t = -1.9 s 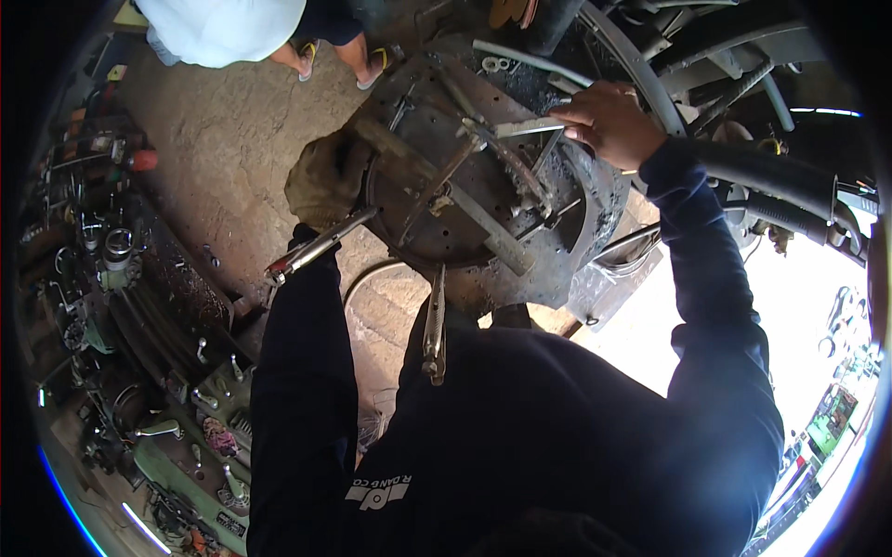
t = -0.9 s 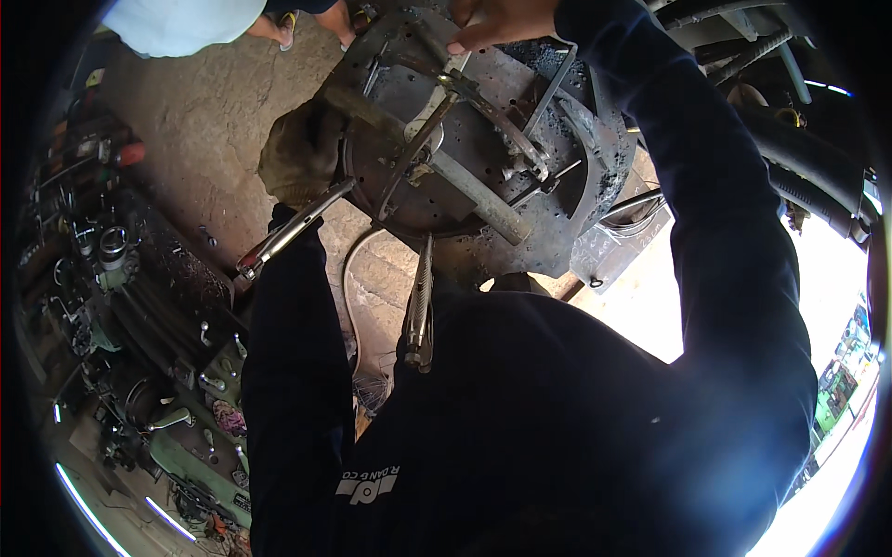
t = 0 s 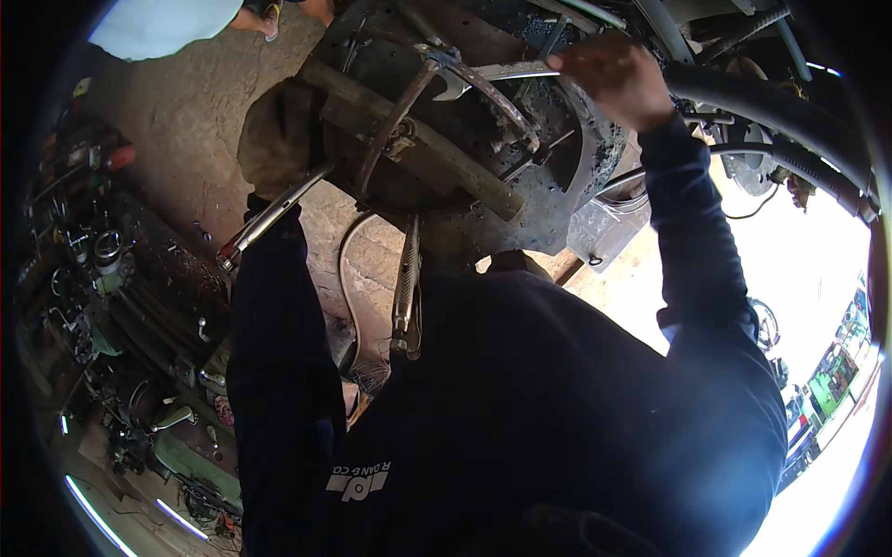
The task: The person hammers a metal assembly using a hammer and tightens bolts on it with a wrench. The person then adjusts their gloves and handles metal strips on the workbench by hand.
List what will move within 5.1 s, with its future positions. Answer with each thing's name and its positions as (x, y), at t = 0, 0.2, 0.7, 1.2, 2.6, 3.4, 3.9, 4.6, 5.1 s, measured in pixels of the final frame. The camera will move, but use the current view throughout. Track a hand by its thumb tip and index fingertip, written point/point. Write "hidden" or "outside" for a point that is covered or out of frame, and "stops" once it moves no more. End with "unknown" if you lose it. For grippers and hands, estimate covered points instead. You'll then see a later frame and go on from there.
silver open-end wrench: (519, 70) (495, 66) (433, 56) (473, 92) (492, 108) (422, 54) (504, 65) (420, 61) (478, 86)
right hand: (558, 69)/(558, 63) (534, 44)/(543, 42) (447, 8)/outside (493, 74)/(498, 61) (521, 87)/(534, 91) (425, 7)/(445, 3) (533, 56)/(537, 51) (419, 19)/(430, 2) (518, 59)/(528, 58)

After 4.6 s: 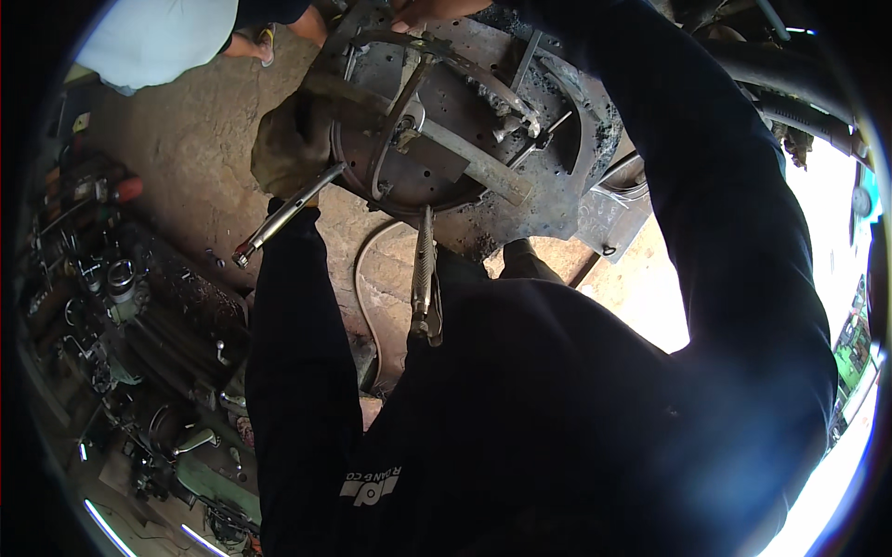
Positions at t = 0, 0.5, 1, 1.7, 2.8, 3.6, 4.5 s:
silver open-end wrench: (413, 63) (470, 80) (477, 47) (401, 60) (462, 51) (436, 69) (426, 61)
left hand: (329, 103)/(306, 93) (325, 98)/(306, 92) (319, 98)/(306, 92) (308, 104)/(300, 98) stops
right hand: (406, 23)/(415, 7) (505, 49)/(514, 48) (496, 16)/(510, 16) (375, 16)/outside (477, 27)/(487, 14) (447, 50)/(453, 35) (429, 15)/(438, 7)

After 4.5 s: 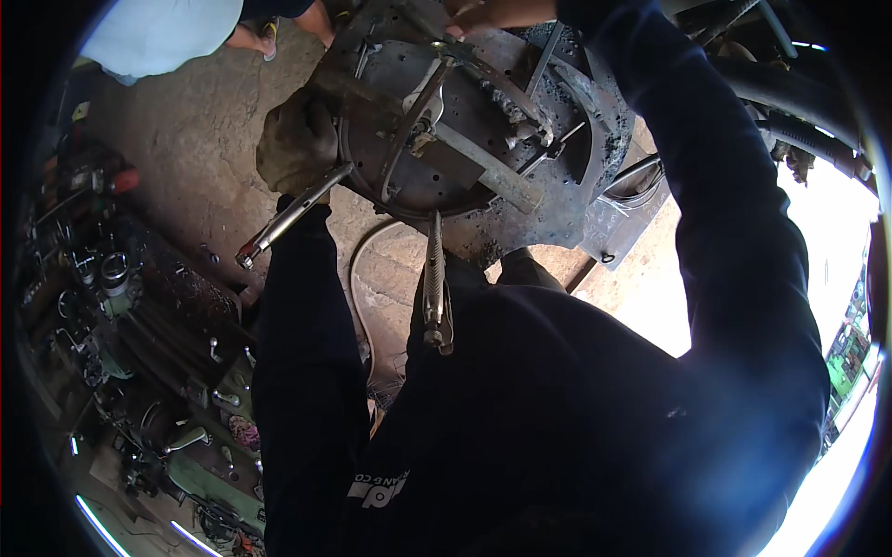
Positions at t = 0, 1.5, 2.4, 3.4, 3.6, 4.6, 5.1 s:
silver open-end wrench: (442, 64) (434, 62) (470, 73) (491, 80) (501, 69) (424, 73) (442, 65)
right hand: (448, 17)/(456, 10) (431, 23)/(451, 15) (484, 49)/(497, 41) (506, 64)/(520, 52) (515, 53)/(531, 44) (423, 43)/(419, 26) (460, 40)/(449, 19)

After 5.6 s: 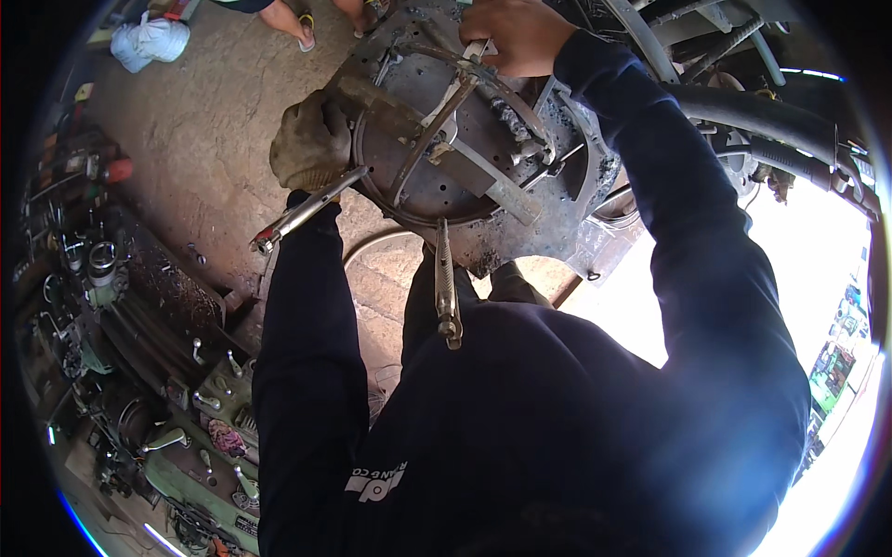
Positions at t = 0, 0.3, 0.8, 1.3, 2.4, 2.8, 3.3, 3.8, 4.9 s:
silver open-end wrench: (464, 79) (476, 86) (497, 35) (534, 46) (534, 46) hidden hidden hidden hidden
left hand: (336, 104)/(328, 95) (337, 104)/(330, 95) (339, 106)/(329, 101) (289, 248)/(284, 243) (446, 298)/(468, 279) (427, 273)/(435, 255) (482, 332)/(486, 310) (479, 318)/(479, 306) (516, 417)/(505, 402)
right hand: (484, 59)/(473, 40) (497, 72)/(487, 47) (508, 45)/(520, 28) (588, 62)/(597, 43) (502, 321)/(500, 291) (532, 333)/(523, 316) (489, 352)/(508, 305) (502, 330)/(505, 319) (512, 336)/(504, 304)

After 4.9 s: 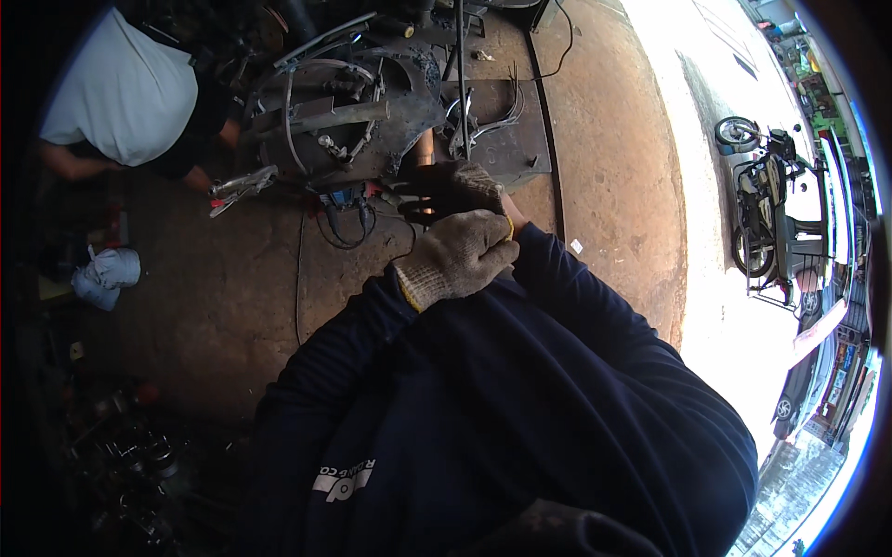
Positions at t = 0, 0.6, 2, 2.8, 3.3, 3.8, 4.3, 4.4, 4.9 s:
bunch of thin curved metal rods: (507, 118) (507, 118) (507, 118) (507, 118) (512, 127) (529, 133) (538, 145) (539, 142) (541, 134)
left hand: (516, 249)/(495, 247) (497, 252)/(487, 247) (443, 221)/(438, 201) (364, 344)/(356, 341) (387, 363)/(381, 355) (387, 353)/(380, 344) (390, 354)/(383, 345) (389, 354)/(382, 345) (389, 349)/(384, 338)
right hand: (449, 193)/(427, 181) (470, 135)/(464, 116) (423, 211)/(433, 201) (519, 135)/(519, 150) (511, 128)/(518, 135) (514, 146)/(522, 151) (524, 146)/(530, 147) (526, 146)/(531, 147) (533, 136)/(536, 134)

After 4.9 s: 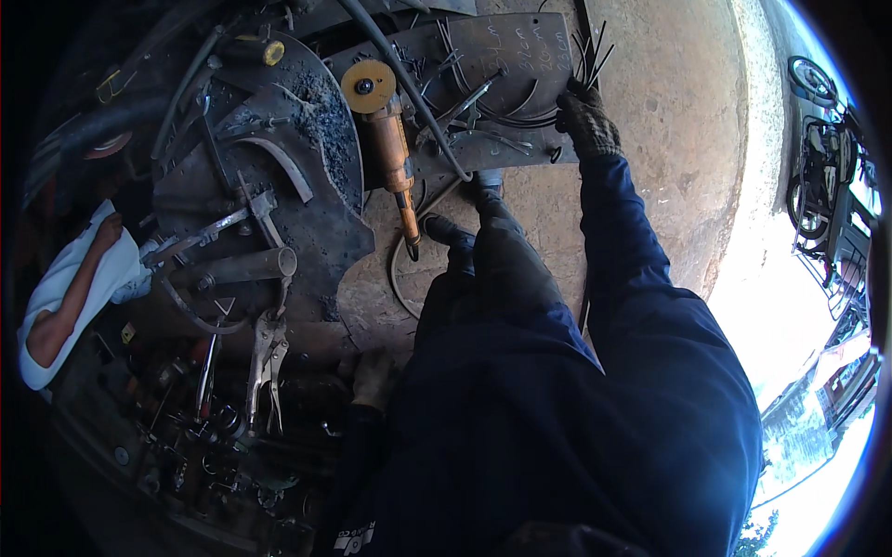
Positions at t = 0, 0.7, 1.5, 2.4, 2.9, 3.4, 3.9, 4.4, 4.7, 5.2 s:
bunch of thin curved metal rods: (569, 102) (562, 96) (544, 107) (542, 107) (546, 99) (543, 90) (537, 93) (553, 94) (565, 95) (560, 97)
right hand: (557, 97)/(563, 84) (572, 82)/(594, 74) (519, 125)/(519, 120) (490, 119)/(484, 113) (524, 117)/(530, 97) (530, 101)/(523, 84) (558, 83)/(577, 75) (565, 77)/(568, 72) (583, 84)/(575, 80) (580, 68)/(571, 73)

